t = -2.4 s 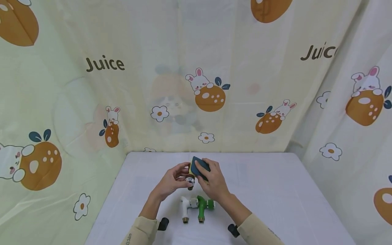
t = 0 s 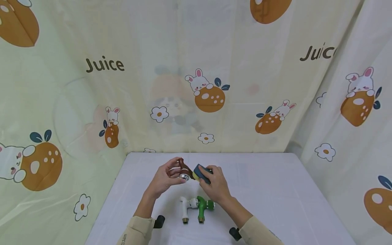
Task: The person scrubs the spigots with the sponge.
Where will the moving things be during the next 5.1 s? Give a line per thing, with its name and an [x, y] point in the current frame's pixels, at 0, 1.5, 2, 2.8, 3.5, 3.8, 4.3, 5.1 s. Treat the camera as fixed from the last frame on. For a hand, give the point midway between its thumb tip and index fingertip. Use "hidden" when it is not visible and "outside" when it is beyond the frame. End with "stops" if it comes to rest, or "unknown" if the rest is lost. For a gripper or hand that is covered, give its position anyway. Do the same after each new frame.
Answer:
yellow and blue sponge: [201, 173] [198, 173] [198, 170] [199, 172] [195, 175] [197, 173] [200, 170] [193, 177]
brown spigot with chrome knob: [185, 171] [187, 174] [188, 185] [184, 177] [184, 182] [184, 184] [186, 185] [179, 166]
left hand: [191, 167] [192, 166] [196, 174] [192, 165] [194, 169] [195, 171] [197, 174] [186, 161]
right hand: [206, 171] [202, 171] [202, 169] [205, 169] [199, 174] [200, 172] [203, 168] [197, 174]

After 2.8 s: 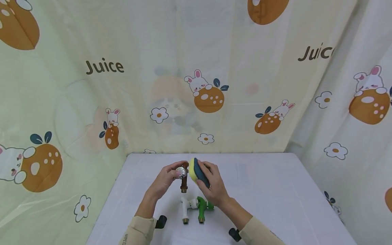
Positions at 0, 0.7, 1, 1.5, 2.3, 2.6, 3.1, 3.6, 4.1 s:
brown spigot with chrome knob: [184, 177] [184, 182] [184, 184] [186, 186] [179, 166] [179, 168] [180, 173] [181, 181] [182, 180]
left hand: [192, 166] [194, 170] [195, 171] [196, 174] [186, 161] [187, 163] [189, 169] [190, 181] [189, 179]
right hand: [204, 169] [198, 175] [200, 172] [203, 168] [197, 175] [195, 175] [197, 174] [198, 175] [201, 172]

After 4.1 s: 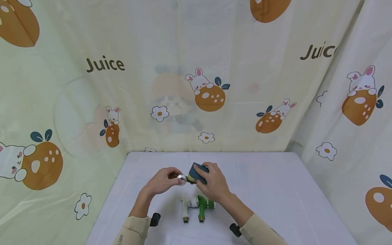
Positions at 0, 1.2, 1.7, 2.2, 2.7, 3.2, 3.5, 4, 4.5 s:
yellow and blue sponge: [197, 173] [190, 176] [194, 174] [196, 172] [196, 171] [199, 170] [201, 169] [204, 167] [206, 166]
brown spigot with chrome knob: [183, 178] [180, 168] [183, 169] [185, 168] [185, 168] [187, 172] stops
left hand: [190, 177] [187, 160] [192, 162] [193, 160] [194, 161] [194, 163] [195, 164] stops
right hand: [202, 171] [195, 174] [198, 172] [199, 170] [200, 170] [202, 169] [204, 167] [208, 165] [210, 164]

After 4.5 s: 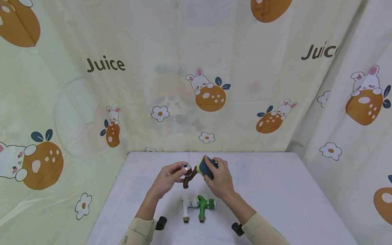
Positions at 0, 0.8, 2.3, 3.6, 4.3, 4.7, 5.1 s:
yellow and blue sponge: [206, 167] [202, 171] [201, 171] [208, 172] [199, 171] [192, 176] [194, 176]
brown spigot with chrome knob: [189, 175] [186, 172] [187, 180] [190, 176] [187, 166] stops
left hand: [195, 166] [193, 164] [197, 171] [195, 168] [187, 157] stops
right hand: [210, 164] [206, 169] [204, 171] [211, 164] [205, 170] [199, 175] [200, 174]

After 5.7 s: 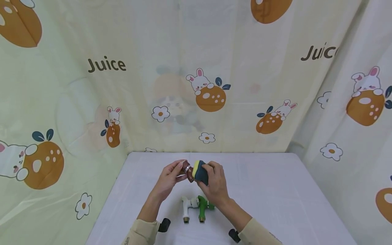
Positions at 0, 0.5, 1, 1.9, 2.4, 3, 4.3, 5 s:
yellow and blue sponge: [200, 172] [206, 169] [209, 168] [197, 170] stops
brown spigot with chrome knob: [189, 171] [189, 172] [186, 172] [188, 179] [187, 180] [186, 177] stops
left hand: [193, 162] [192, 163] [189, 161] [195, 169] [196, 168] [195, 168] [194, 171] [196, 173]

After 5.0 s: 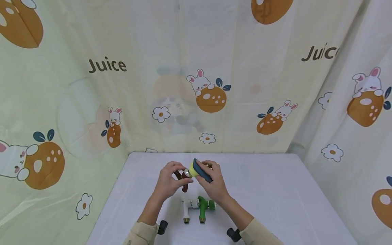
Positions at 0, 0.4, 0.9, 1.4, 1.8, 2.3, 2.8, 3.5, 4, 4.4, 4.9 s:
left hand: [196, 174] [197, 174] [198, 175] [200, 176] [200, 176] [200, 176] [200, 174] [198, 175] [199, 176] [202, 178] [194, 165]

